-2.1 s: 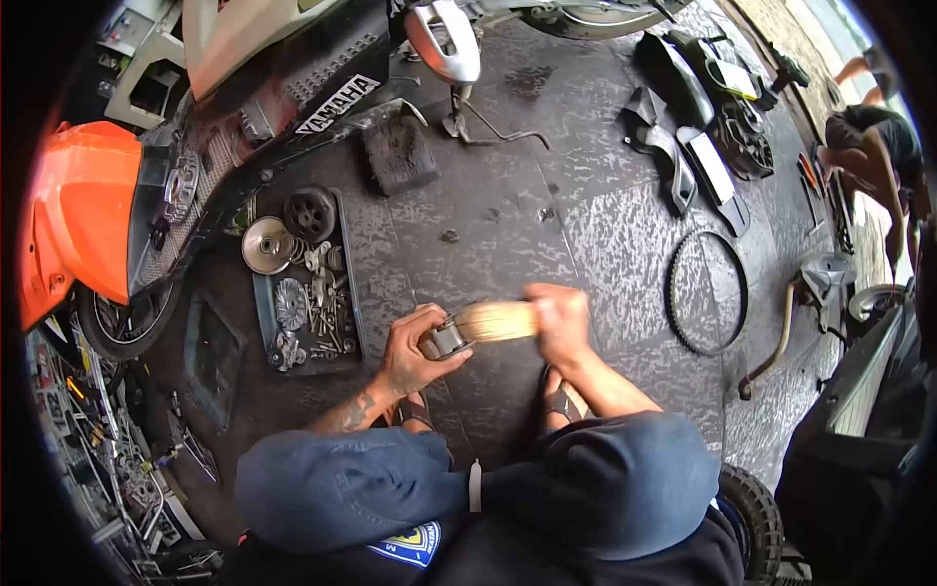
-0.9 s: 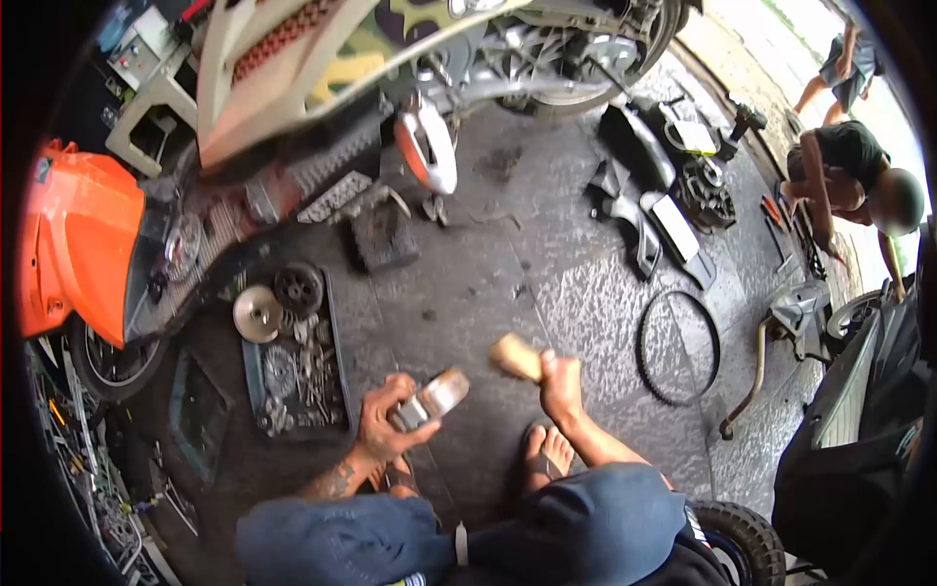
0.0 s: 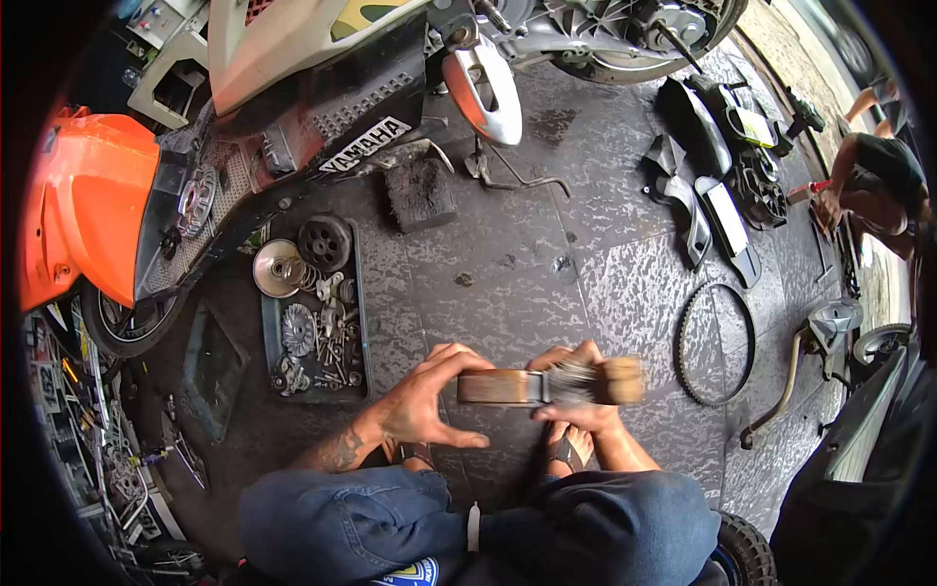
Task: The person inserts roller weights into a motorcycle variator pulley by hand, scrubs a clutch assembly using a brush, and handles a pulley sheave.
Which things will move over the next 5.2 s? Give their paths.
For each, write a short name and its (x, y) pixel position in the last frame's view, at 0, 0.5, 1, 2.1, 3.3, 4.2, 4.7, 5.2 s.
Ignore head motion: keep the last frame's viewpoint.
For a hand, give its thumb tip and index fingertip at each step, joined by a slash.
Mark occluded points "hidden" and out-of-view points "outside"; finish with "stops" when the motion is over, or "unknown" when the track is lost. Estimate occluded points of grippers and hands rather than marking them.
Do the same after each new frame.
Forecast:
round metal clutch shoe assembly: (505, 387) (468, 383) (468, 379) (479, 365) (454, 380) (491, 378) (483, 379) (480, 376)
wooden scrub brush: (603, 382) (518, 377) (554, 345) (491, 386) (538, 344) (511, 359) (579, 336) (589, 319)
left hand: (491, 436)/(490, 378) (486, 399)/(465, 383) (470, 391)/(450, 373) (472, 399)/(453, 380) (459, 407)/(438, 390) (492, 396)/(476, 379) (494, 398)/(470, 379) (484, 407)/(472, 372)
right hand: (527, 417)/(552, 373) (537, 367)/(537, 376) (569, 342)/(567, 358) (519, 371)/(519, 372) (557, 346)/(563, 356) (514, 381)/(532, 352) (595, 335)/(594, 327) (526, 376)/(547, 333)

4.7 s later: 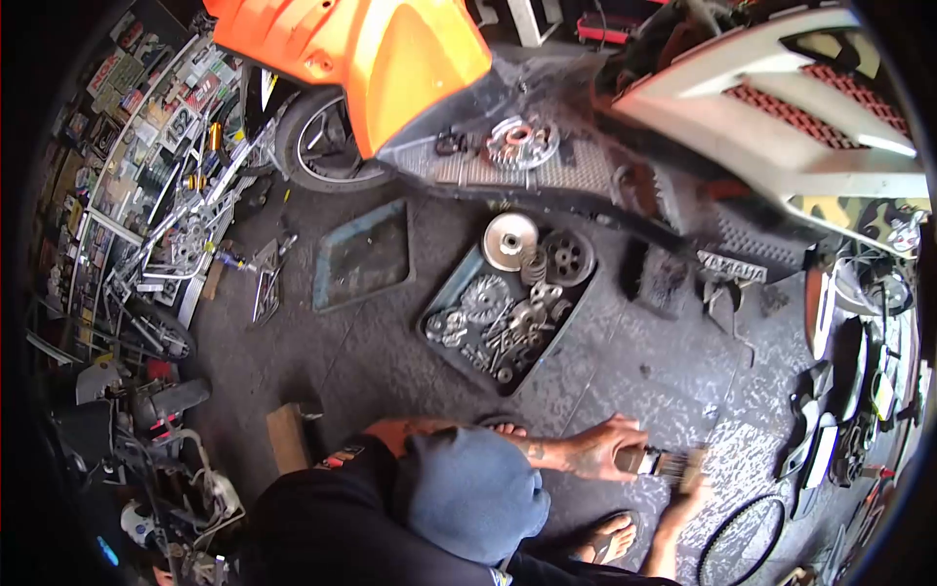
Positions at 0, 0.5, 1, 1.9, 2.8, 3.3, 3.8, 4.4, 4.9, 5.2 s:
round metal clutch shoe assembly: (638, 460) (648, 458) (638, 458) (643, 466) (641, 446) (646, 446) (648, 463) (641, 453) (623, 482) (610, 493)
wooden scrub brush: (691, 472) (733, 468) (684, 469) (701, 479) (715, 488) (746, 476) (706, 473) (713, 487) (743, 521) (719, 453)
left hand: (633, 478)/(631, 454) (633, 481)/(643, 452) (616, 474)/(624, 457) (631, 484)/(634, 458) (629, 477)/(640, 452) (628, 469)/(630, 447) (630, 486)/(632, 457) (629, 479)/(634, 458) (600, 503)/(618, 470) (583, 515)/(608, 479)
right hand: (703, 479)/(703, 472) (668, 478)/(696, 458) (671, 476)/(676, 475) (646, 488)/(688, 459) (669, 476)/(676, 472) (685, 456)/(689, 448) (676, 472)/(680, 470) (673, 496)/(675, 487) (707, 486)/(704, 471) (690, 464)/(690, 473)

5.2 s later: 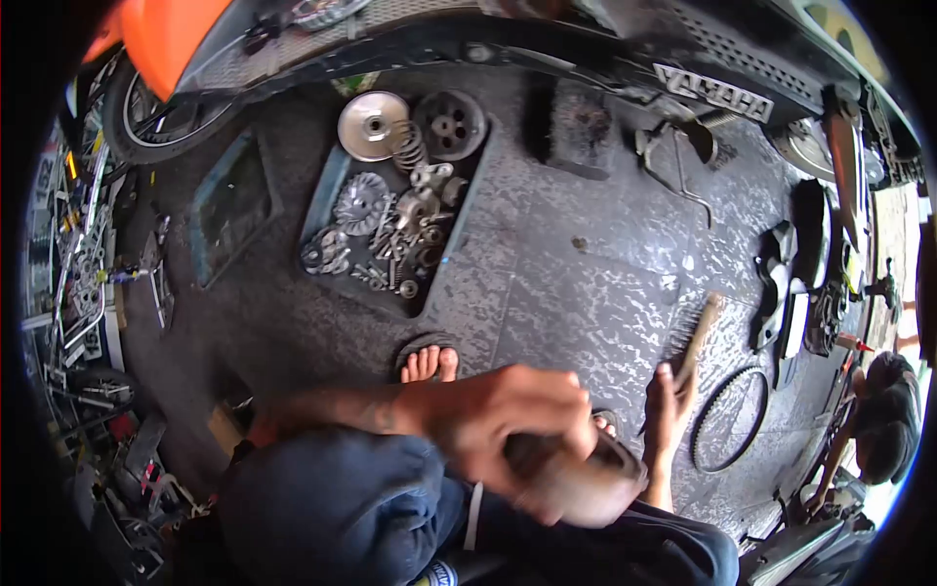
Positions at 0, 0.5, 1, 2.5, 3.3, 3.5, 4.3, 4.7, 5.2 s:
round metal clutch shoe assembly: (578, 476) (510, 428) (430, 454) (656, 393) (109, 323) (85, 481) (552, 299) (620, 349) (556, 306)
wooden scrub brush: (697, 341) (569, 320) (547, 327) (564, 340) stops
left hand: (548, 513)/(571, 457) (501, 394)/(533, 398) (388, 438)/(480, 446) (580, 367)/(615, 381) (106, 266)/(184, 153) unknown
right hand: (666, 363)/(668, 372) (577, 345)/(590, 331) (566, 350)/(572, 334) (640, 392)/(704, 356) (564, 313)/(648, 147) (595, 334)/(632, 194) (495, 388)/(640, 152) (592, 470)/(691, 214) (548, 350)/(568, 254)

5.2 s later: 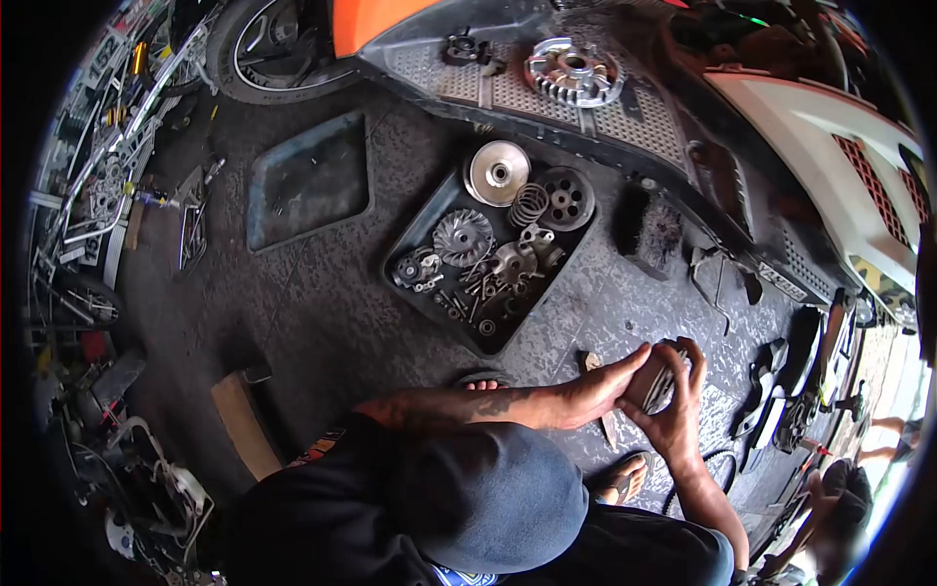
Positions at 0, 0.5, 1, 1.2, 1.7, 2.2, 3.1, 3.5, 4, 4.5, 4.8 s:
round metal clutch shoe assembly: (656, 379) (656, 378) (668, 382) (679, 372) (674, 267) (664, 245) stops
steel pulley sheave with shaft: (498, 173) (498, 173) (497, 171) (480, 161) (412, 262) (491, 325) (618, 360) (626, 386) (654, 405) (566, 341) (581, 374)
left hand: (637, 332)/(667, 358) (465, 188)/(455, 191) (486, 156)/(465, 156) (457, 148)/(435, 161) (372, 255)/(395, 246) (452, 292)/(488, 290) (616, 338)/(607, 321) (631, 359)/(626, 349) (640, 377)/(643, 376) (551, 312)/(589, 308) (551, 323)/(599, 344)
right hand: (626, 406)/(665, 347) (637, 398)/(672, 350) (681, 401)/(703, 360) (691, 380)/(710, 346) (700, 266)/(697, 255) (686, 243)/(689, 242) (630, 340)/(646, 344) (633, 371)/(657, 376) (666, 387)/(683, 402) (574, 393)/(605, 358) (570, 388)/(619, 333)

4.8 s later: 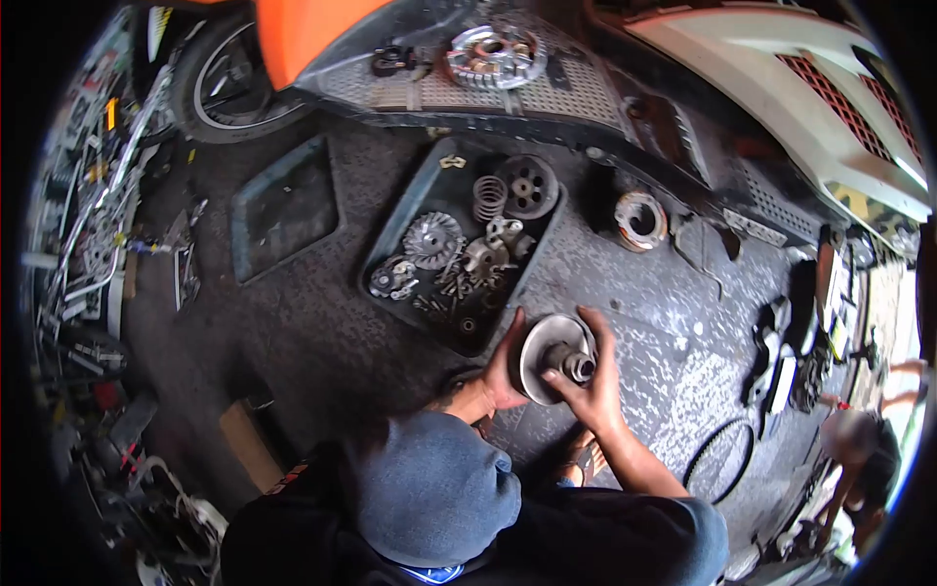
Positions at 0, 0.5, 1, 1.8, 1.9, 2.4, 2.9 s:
steel pulley sheave with shaft: (558, 359) (558, 387) (598, 354) (584, 373) (561, 370) (534, 340) (540, 289)
left hand: (520, 311)/(574, 326) (547, 344)/(561, 359) (538, 374)/(555, 362) (561, 270)/(623, 317) (512, 281)/(581, 310) (422, 236)/(455, 237) (512, 223)/(551, 237)
right hand: (545, 374)/(590, 311) (556, 400)/(562, 347) (602, 355)/(620, 301) (580, 397)/(589, 334) (557, 395)/(554, 331) (531, 377)/(506, 281) unknown

